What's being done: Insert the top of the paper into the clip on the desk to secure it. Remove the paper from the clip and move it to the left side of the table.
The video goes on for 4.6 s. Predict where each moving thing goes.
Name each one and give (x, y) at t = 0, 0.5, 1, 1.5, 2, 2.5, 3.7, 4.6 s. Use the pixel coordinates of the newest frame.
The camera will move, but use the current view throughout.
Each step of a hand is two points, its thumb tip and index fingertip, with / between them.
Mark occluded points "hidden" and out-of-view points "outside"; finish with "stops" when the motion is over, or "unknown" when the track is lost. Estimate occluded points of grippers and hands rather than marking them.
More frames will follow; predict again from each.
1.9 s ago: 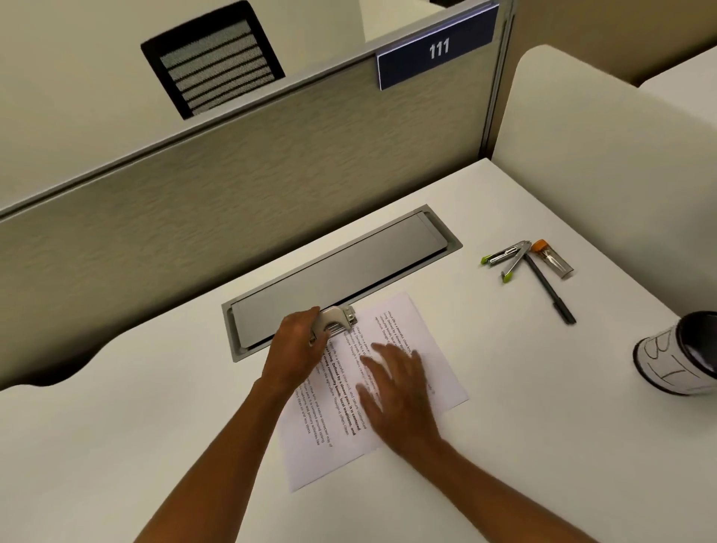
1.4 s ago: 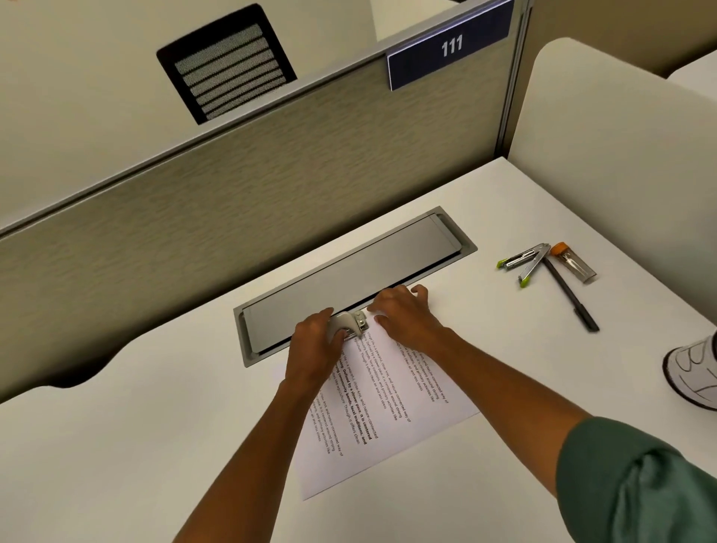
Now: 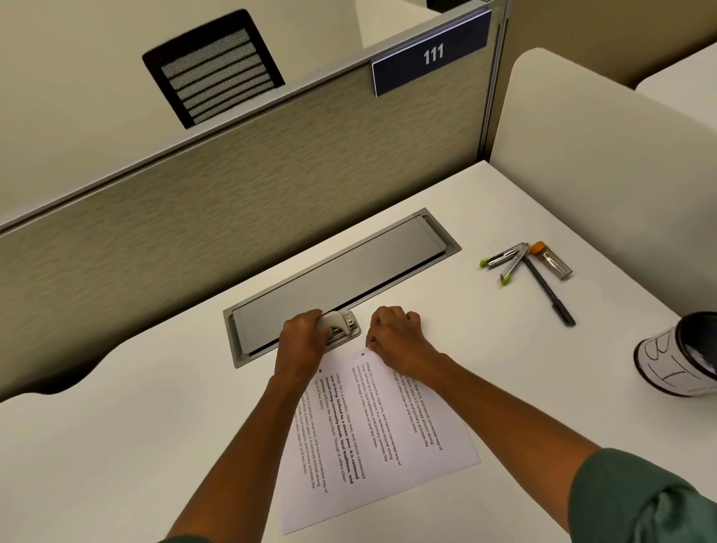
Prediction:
printed white paper sheets: (370, 428) (371, 483) outside outside outside outside outside outside
left hand: (330, 326)/(324, 316) (334, 398)/(329, 391) (312, 478)/(313, 473) outside outside outside outside outside
right hand: (369, 338)/(367, 332) (360, 383)/(359, 380) (327, 437)/(326, 433) (323, 461)/(318, 437) (385, 542)/(389, 511) outside/(373, 533) (333, 513)/(324, 506) outside

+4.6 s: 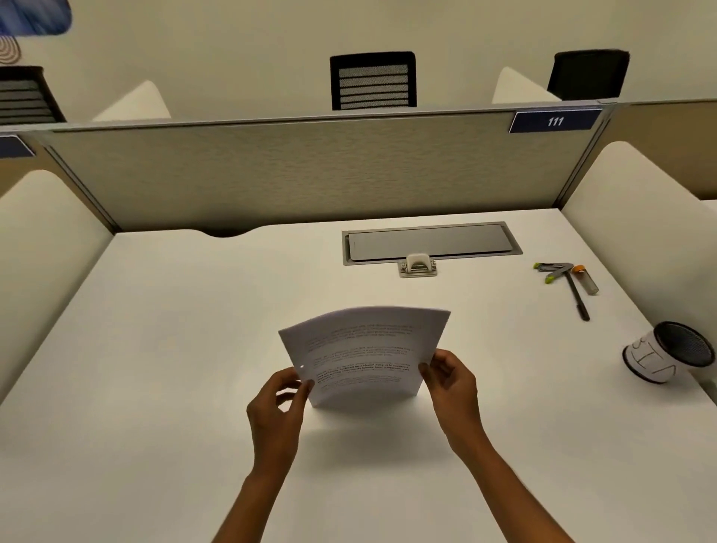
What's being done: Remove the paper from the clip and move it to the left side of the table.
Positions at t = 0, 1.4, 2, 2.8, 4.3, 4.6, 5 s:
printed white paper sheets: (364, 356) (360, 354) (360, 351) (365, 362) (346, 355) (311, 346) (229, 326)
left hand: (309, 385)/(305, 374) (307, 375)/(309, 369) (307, 374)/(310, 370) (309, 381)/(315, 380) (295, 406)/(295, 398) (256, 393)/(256, 386) (162, 364)/(163, 356)
right hand: (423, 365)/(422, 354) (412, 363)/(409, 352) (415, 363)/(409, 357) (427, 380)/(421, 384) (412, 373)/(406, 365) (372, 361)/(369, 354) (276, 342)/(276, 336)

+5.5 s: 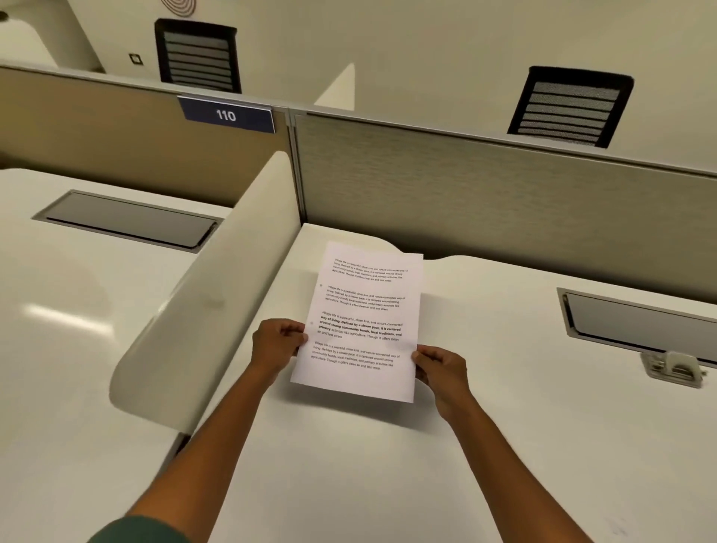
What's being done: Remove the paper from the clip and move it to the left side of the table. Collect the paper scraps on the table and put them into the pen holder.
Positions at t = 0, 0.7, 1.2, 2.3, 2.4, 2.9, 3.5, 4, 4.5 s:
printed white paper sheets: (362, 318) (331, 288) (328, 281) stops
left hand: (304, 339)/(306, 332) (275, 294)/(282, 293) (271, 289)/(275, 287) (479, 406)/(449, 347) (502, 422)/(470, 360) (626, 512)/(565, 431) outside/(579, 498) outside/(591, 528) (590, 527)/(590, 507)
right hand: (414, 357)/(412, 350) (369, 311)/(365, 310) (368, 306)/(374, 309) (507, 409)/(543, 373) (534, 421)/(572, 386) (687, 510)/(706, 467) outside/(652, 527) (643, 535)/(624, 513) (638, 524)/(620, 510)

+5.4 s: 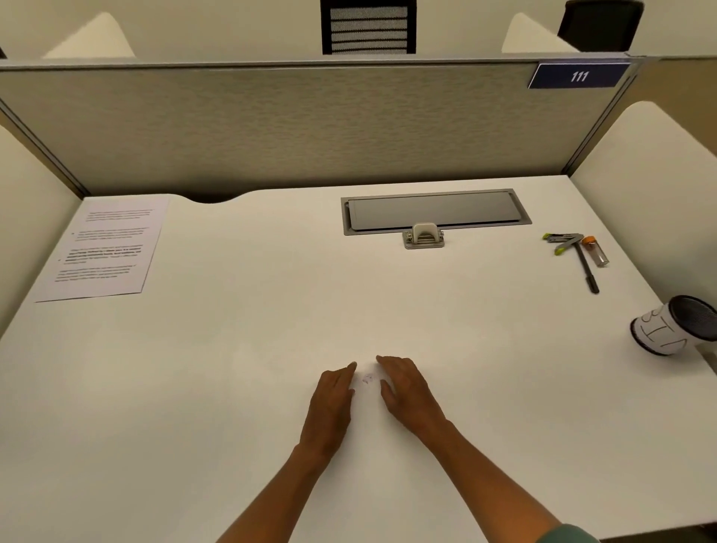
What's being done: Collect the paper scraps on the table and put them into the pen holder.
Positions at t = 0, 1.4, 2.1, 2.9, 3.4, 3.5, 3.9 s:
bunch of tiny paper scraps: (366, 380) (363, 378) (363, 378) (360, 374) (352, 373) stops
left hand: (349, 392)/(349, 363) (328, 390)/(325, 376) (339, 389)/(339, 372) (358, 376)/(352, 360) (337, 382)/(343, 361) (339, 381)/(343, 362) (334, 376)/(339, 361)
right hand: (387, 381)/(382, 357) (386, 385)/(389, 370) (379, 389)/(381, 376) (365, 381)/(368, 363) (352, 387)/(354, 388) (353, 387)/(357, 391) (363, 410)/(362, 397)

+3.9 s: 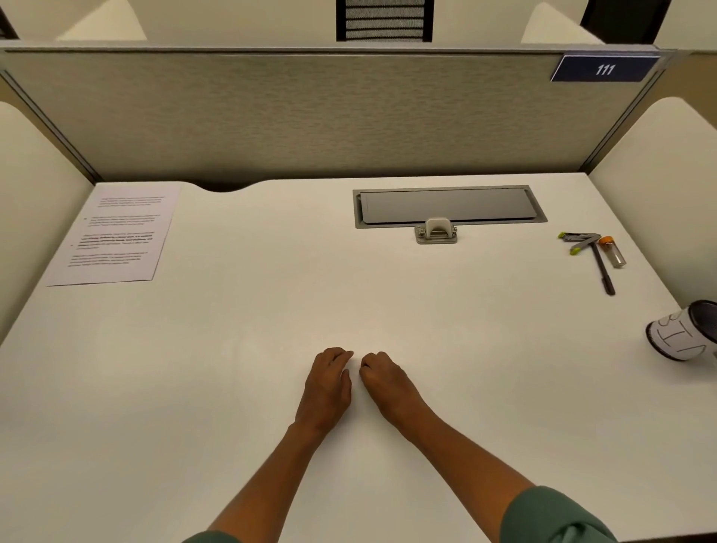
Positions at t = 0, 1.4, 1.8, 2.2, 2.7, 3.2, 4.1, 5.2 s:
bunch of tiny paper scraps: (361, 367) (495, 331) (670, 318) outside (716, 317) hidden hidden hidden
left hand: (344, 370)/(348, 355) (410, 368)/(393, 324) (491, 351)/(463, 313) (558, 352)/(524, 316) (580, 338)/(553, 300) (577, 330)/(553, 290) (423, 328)/(399, 289) (326, 376)/(312, 339)
right hand: (372, 404)/(372, 391) (497, 335)/(497, 330) (676, 324)/(671, 320) outside outside outside (516, 301)/(534, 279) (383, 377)/(379, 365)

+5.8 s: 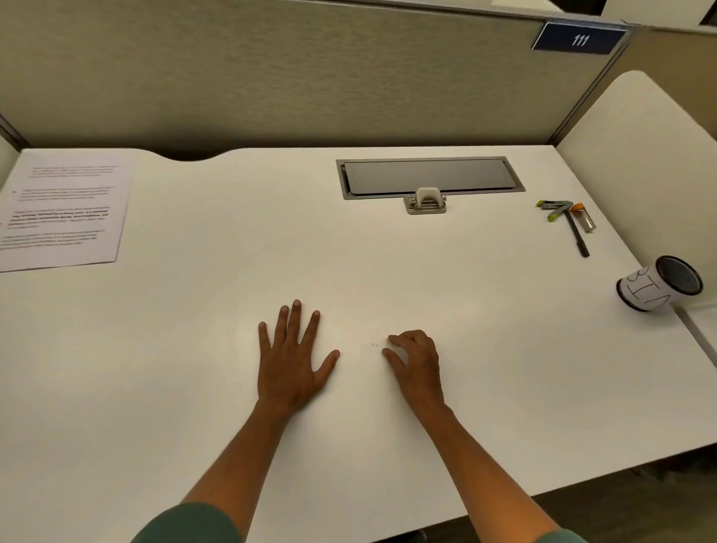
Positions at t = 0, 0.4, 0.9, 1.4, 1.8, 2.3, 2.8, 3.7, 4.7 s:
single tiny paper scrap: (375, 344) (375, 344) (375, 344) (375, 344) (370, 346) (369, 345) (377, 338) (392, 325) (401, 332)
right hand: (389, 350)/(391, 339) (380, 347)/(380, 346) (384, 342)/(385, 347) (385, 343)/(388, 345) (373, 344)/(373, 340) (378, 341)/(377, 345) (381, 340)/(376, 342) (403, 323)/(401, 321) (420, 311)/(416, 314)

